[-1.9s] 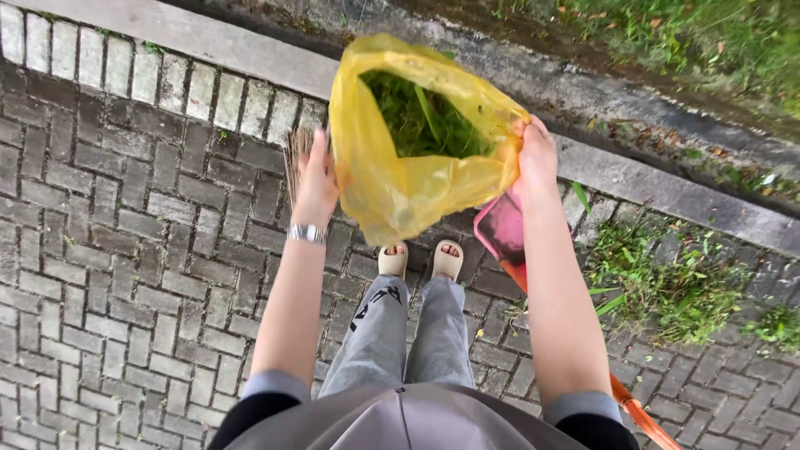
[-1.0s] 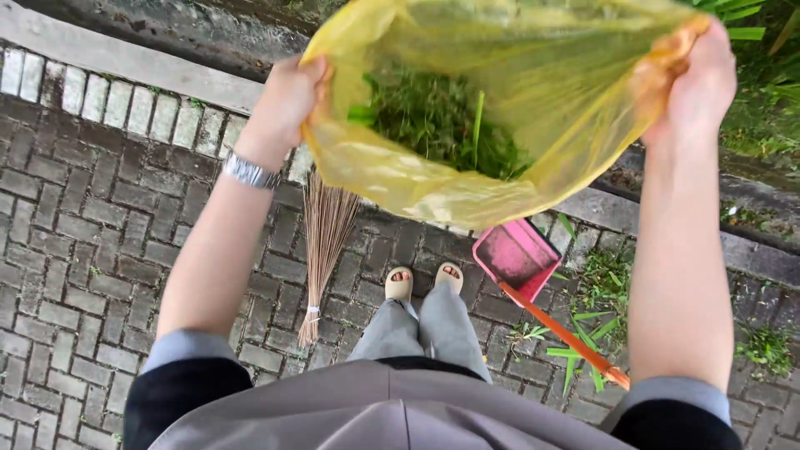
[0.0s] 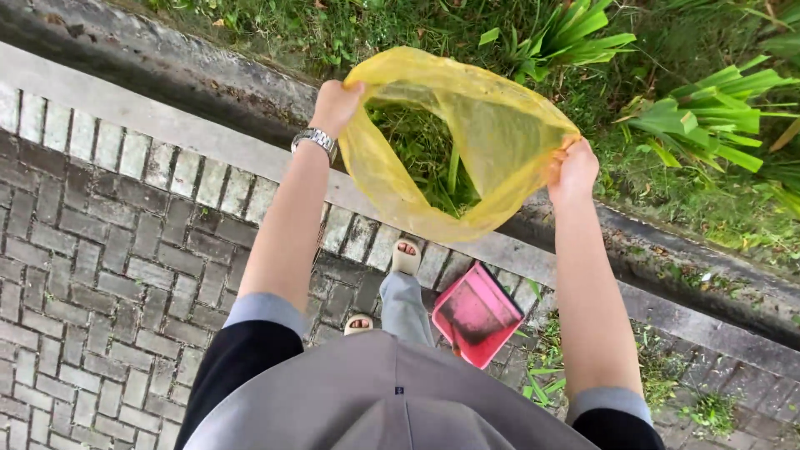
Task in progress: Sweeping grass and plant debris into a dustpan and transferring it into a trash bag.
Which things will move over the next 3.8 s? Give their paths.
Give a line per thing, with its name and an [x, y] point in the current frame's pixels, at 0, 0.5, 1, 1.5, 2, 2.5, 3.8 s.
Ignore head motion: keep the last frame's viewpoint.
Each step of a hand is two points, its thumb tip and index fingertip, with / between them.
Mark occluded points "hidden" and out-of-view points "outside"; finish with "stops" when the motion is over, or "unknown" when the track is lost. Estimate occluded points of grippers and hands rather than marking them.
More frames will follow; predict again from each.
yellow plastic trash bag: [448, 144] [437, 166] [458, 170] stops
brown stick broom: [293, 283] [293, 283] [293, 283] [293, 283] [293, 283] [290, 316] [365, 411]
left hand: [358, 90]/[351, 99] [350, 124]/[325, 119] [262, 198]/[275, 198] [231, 355]/[239, 355] [260, 403]/[261, 400] [286, 363]/[270, 353] [294, 435]/[295, 413]
right hand: [569, 145]/[566, 142] [551, 152]/[554, 155] [540, 243]/[525, 240] [342, 334]/[345, 331] [309, 378]/[312, 376] [295, 364]/[303, 355] outside

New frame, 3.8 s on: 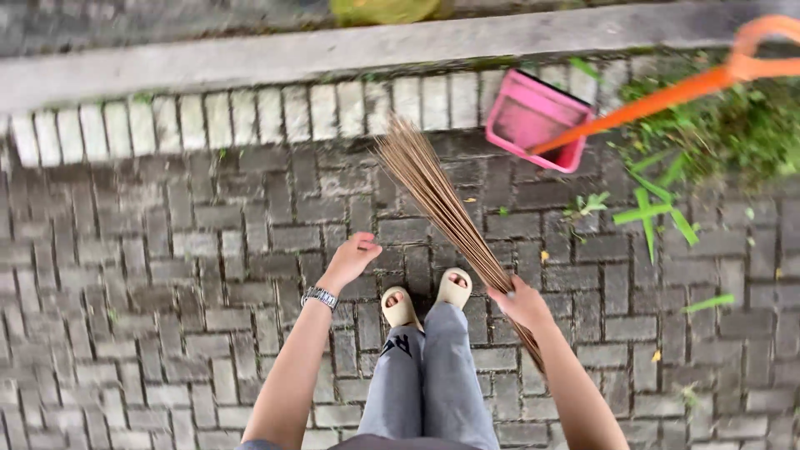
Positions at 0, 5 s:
brown stick broom: [456, 225] [613, 261]
right hand: [487, 294]/[512, 284] [596, 303]/[596, 302]

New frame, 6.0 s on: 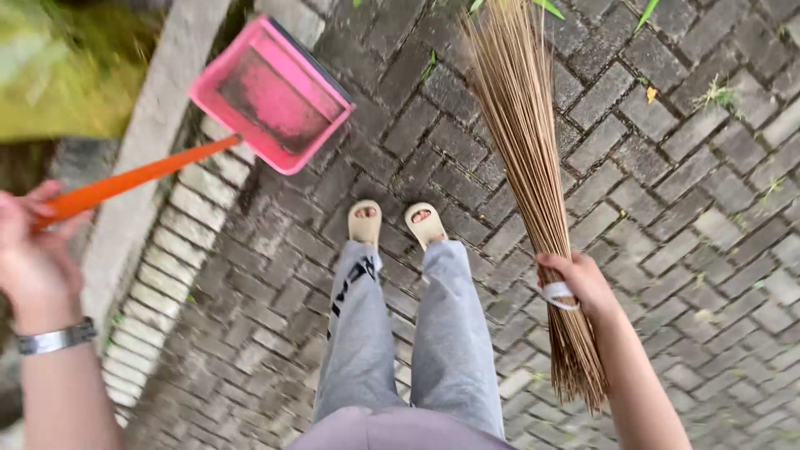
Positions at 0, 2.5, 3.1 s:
brown stick broom: [535, 188] [451, 344] [448, 373]
right hand: [544, 254]/[543, 257] [421, 346]/[417, 342] [429, 361]/[428, 357]

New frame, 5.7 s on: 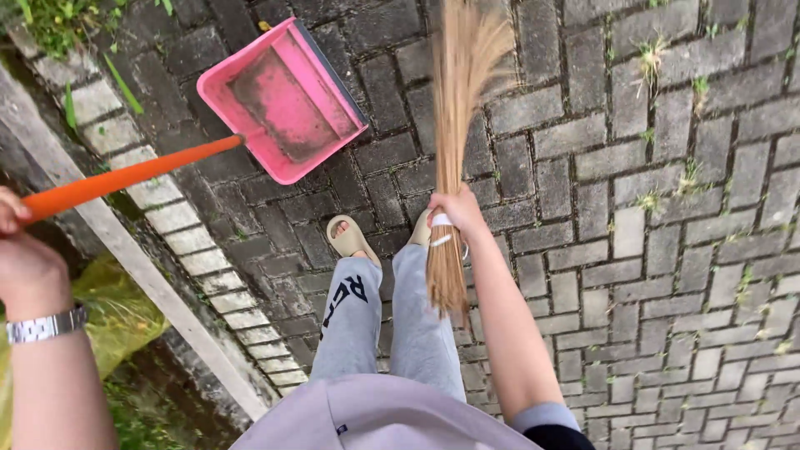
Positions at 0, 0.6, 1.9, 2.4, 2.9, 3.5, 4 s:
brown stick broom: [452, 144] [440, 240] [453, 65] [300, 3] outside [290, 58] [185, 19]
pink dustpan with orange handle: [282, 104] [221, 122] [47, 92] [118, 62] [66, 35] [29, 124] outside
left hand: outside/[8, 239] outside outside outside outside outside outside
right hand: [436, 202]/[449, 186] [415, 245]/[410, 250] [424, 135]/[433, 138] [319, 80]/[335, 62] [300, 26]/[318, 16] [282, 94]/[288, 97] [203, 88]/[226, 84]

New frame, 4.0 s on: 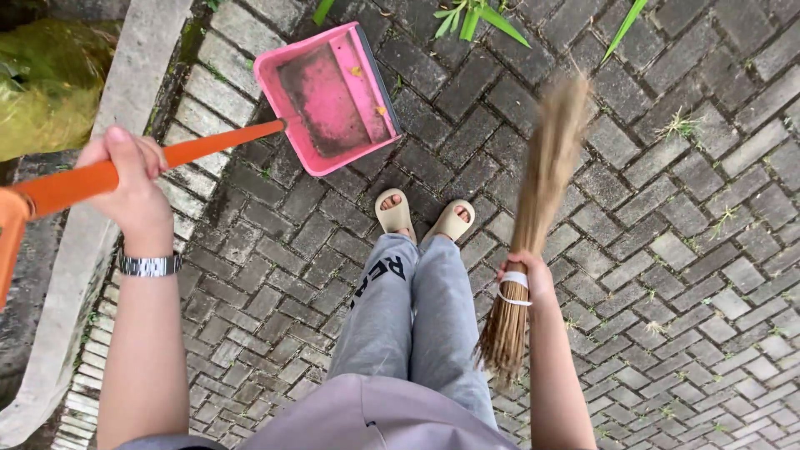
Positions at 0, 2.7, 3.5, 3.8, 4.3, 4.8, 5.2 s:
brown stick broom: [535, 219] outside [241, 101] [305, 15] [320, 47] outside [400, 48]
pink dustpan with orange handle: [325, 100] hidden [220, 183] [217, 208] [221, 168] [231, 137] [239, 114]
right hand: [506, 256]/[507, 254] [318, 7]/[327, 17] [262, 99]/[275, 112] [326, 25]/[333, 42] [358, 62]/[370, 79] outside [442, 59]/[445, 66]

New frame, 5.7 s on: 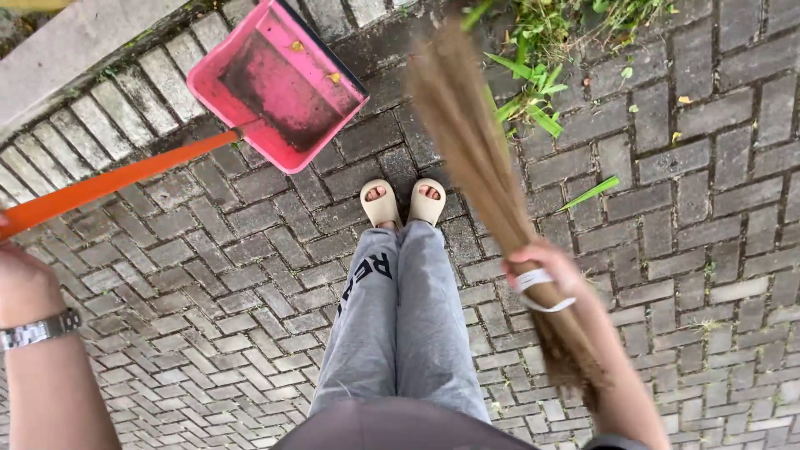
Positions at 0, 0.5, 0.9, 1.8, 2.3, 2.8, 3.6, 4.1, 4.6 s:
brown stick broom: [500, 200] [572, 234] [590, 296] [598, 302] [555, 214] [707, 226] outside outside [560, 47]
pink dustpan with orange handle: [273, 104] [319, 99] [424, 75] [461, 54] [488, 52] [500, 16] outside outside outside
large pile of grass and weeds: [575, 25] [575, 25] [575, 25] [575, 25] [575, 25] [575, 25] [575, 25] outside outside
right hand: [511, 255]/[504, 253] [570, 276]/[571, 260] [551, 325]/[557, 314] [557, 319]/[559, 313] [524, 262]/[527, 245] [651, 235]/[661, 232] outside [710, 48]/[715, 17] [588, 125]/[591, 72]

